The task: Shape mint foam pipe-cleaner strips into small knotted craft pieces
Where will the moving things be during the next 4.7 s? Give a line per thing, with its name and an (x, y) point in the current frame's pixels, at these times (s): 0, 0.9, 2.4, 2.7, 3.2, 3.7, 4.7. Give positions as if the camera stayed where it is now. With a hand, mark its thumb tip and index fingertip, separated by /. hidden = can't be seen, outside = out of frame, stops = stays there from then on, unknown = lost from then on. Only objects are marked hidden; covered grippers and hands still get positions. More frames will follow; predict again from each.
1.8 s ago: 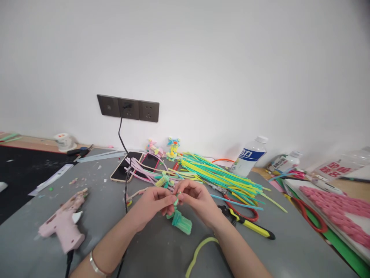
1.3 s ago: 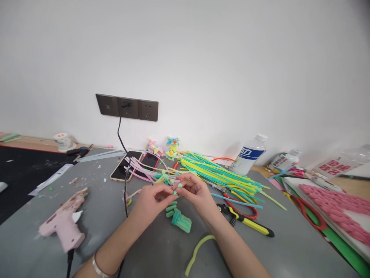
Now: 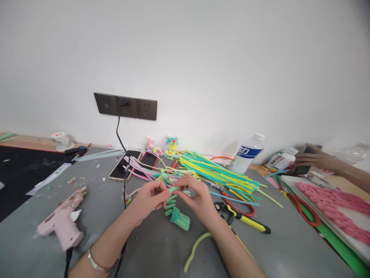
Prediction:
folded mint pipe-cleaner piece: (172, 189) (173, 188) (172, 184) stops
mint pipe-cleaner strip: (170, 202) (170, 202) (161, 204) (165, 199) (171, 191) (178, 183) (176, 182)
left hand: (174, 191)/(164, 198) (172, 191)/(171, 201) (168, 185)/(167, 184) (166, 183)/(165, 182) stops
right hand: (173, 190)/(173, 188) (176, 186)/(177, 191) (176, 196)/(170, 199) (182, 183)/(174, 183) (183, 179)/(183, 183) (181, 182)/(178, 186) (180, 184)/(177, 186)

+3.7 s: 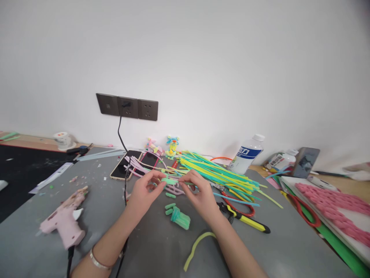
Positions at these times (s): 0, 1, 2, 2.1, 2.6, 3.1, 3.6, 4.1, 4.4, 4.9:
folded mint pipe-cleaner piece: (171, 181) (170, 183) (170, 190) (171, 191) (170, 193) (171, 184) (170, 190) (169, 202) (172, 193) (173, 191)
mint pipe-cleaner strip: (178, 182) (177, 182) (174, 189) (174, 190) (173, 192) (173, 190) (175, 195) (177, 198) (179, 192) (177, 191)
left hand: (165, 182)/(165, 179) (167, 182)/(165, 181) (168, 185)/(167, 183) (169, 187)/(167, 184) (170, 187)/(171, 180) (170, 187)/(169, 193) (173, 197)/(163, 203) (169, 208)/(160, 207) (171, 191)/(166, 201) (169, 190)/(168, 201)
right hand: (182, 181)/(179, 185) (180, 184)/(177, 186) (177, 190)/(177, 197) (176, 192)/(177, 198) (175, 196)/(176, 201) (174, 190)/(175, 192) (171, 197)/(174, 190) (169, 205)/(170, 201) (171, 192)/(176, 195) (173, 191)/(176, 193)

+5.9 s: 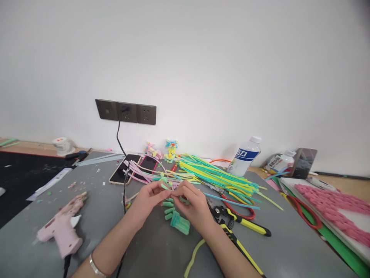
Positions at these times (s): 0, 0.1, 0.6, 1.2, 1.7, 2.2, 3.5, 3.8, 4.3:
folded mint pipe-cleaner piece: (171, 193) (170, 193) (168, 187) (169, 191) (166, 191) (165, 189) (165, 185) (168, 192) (175, 214)
mint pipe-cleaner strip: (174, 195) (174, 196) (163, 184) (178, 190) (178, 195) (179, 189) (180, 189) (179, 188) (176, 201)
left hand: (172, 189)/(168, 193) (172, 189)/(168, 193) (166, 182)/(160, 185) (169, 186)/(162, 193) (165, 183)/(162, 187) (170, 189)/(167, 191) (172, 190)/(168, 199) (177, 200)/(170, 210) (180, 223)/(176, 228)
right hand: (174, 193)/(172, 200) (174, 193)/(172, 200) (176, 190)/(173, 193) (179, 192)/(181, 186) (173, 196)/(177, 197) (179, 190)/(182, 190) (178, 189)/(178, 191) (174, 196)/(175, 197) (175, 212)/(168, 202)

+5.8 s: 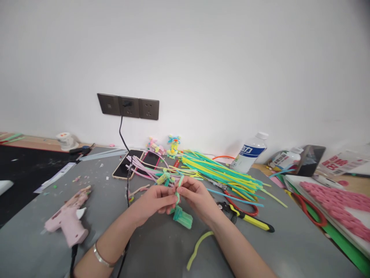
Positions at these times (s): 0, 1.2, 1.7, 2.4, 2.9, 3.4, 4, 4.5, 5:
folded mint pipe-cleaner piece: (177, 198) (169, 177) (167, 175) (169, 177) (173, 185) stops
mint pipe-cleaner strip: (180, 183) (176, 174) (173, 172) (175, 174) (176, 182) (177, 176) (182, 180) (182, 180) (183, 184)
left hand: (181, 195)/(174, 207) (172, 179)/(173, 190) (171, 177)/(172, 190) (172, 179)/(173, 193) (178, 185)/(175, 204) (179, 185)/(179, 205) (175, 183)/(175, 198) (174, 188)/(173, 190) (173, 184)/(172, 189)
right hand: (176, 188)/(178, 190) (187, 177)/(187, 173) unknown

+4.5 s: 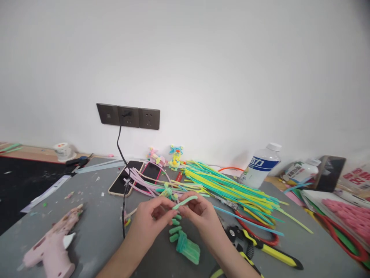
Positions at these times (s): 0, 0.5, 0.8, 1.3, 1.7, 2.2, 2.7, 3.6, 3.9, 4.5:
mint pipe-cleaner strip: (186, 201) (187, 206) (175, 197) (180, 200) (178, 198) (190, 206) (189, 208) (188, 213) (188, 210) (188, 203)
left hand: (177, 210)/(175, 211) (175, 206)/(175, 212) (174, 203)/(171, 208) (177, 208)/(173, 212) (175, 208)/(173, 212) (175, 209)/(176, 210) (169, 212)/(175, 216) (177, 212)/(177, 211) (175, 212)/(177, 212) (174, 206)/(172, 206)
right hand: (178, 206)/(180, 202) (175, 208)/(177, 216) (177, 208)/(179, 216) (180, 206)/(179, 214) (178, 207)/(179, 207) (179, 204)/(181, 209) (177, 210)/(182, 215) (182, 213)/(185, 221) (182, 212)/(185, 221) (184, 203)/(184, 204)

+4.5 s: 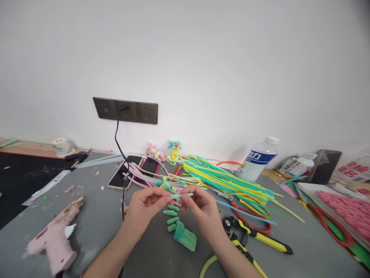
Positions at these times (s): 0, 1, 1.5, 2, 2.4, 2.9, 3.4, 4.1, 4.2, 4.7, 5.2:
folded mint pipe-cleaner piece: (175, 197) (174, 199) (174, 198) (176, 208) (172, 197) (168, 192) (173, 206) (176, 217) (176, 210) (175, 201) (168, 188)
mint pipe-cleaner strip: (185, 195) (182, 194) (183, 193) (183, 199) (187, 205) (177, 207) (179, 215) (181, 208) (182, 203) (182, 199) hidden
left hand: (171, 198)/(170, 198) (174, 201)/(173, 203) (175, 198)/(175, 203) (178, 208)/(175, 214) (174, 197)/(173, 195) (173, 197)/(167, 202) (180, 218)/(173, 220) (180, 215)/(176, 219) (179, 212)/(177, 214) (173, 204)/(176, 204) (164, 193)/(165, 196)
right hand: (181, 195)/(181, 196) (176, 196)/(174, 198) (177, 196)/(173, 197) (179, 204)/(178, 207) (179, 203)/(180, 209) (177, 205)/(173, 209) (175, 222)/(180, 217) (176, 218)/(177, 212) (175, 211)/(177, 207) (173, 201)/(176, 202) (179, 194)/(177, 194)

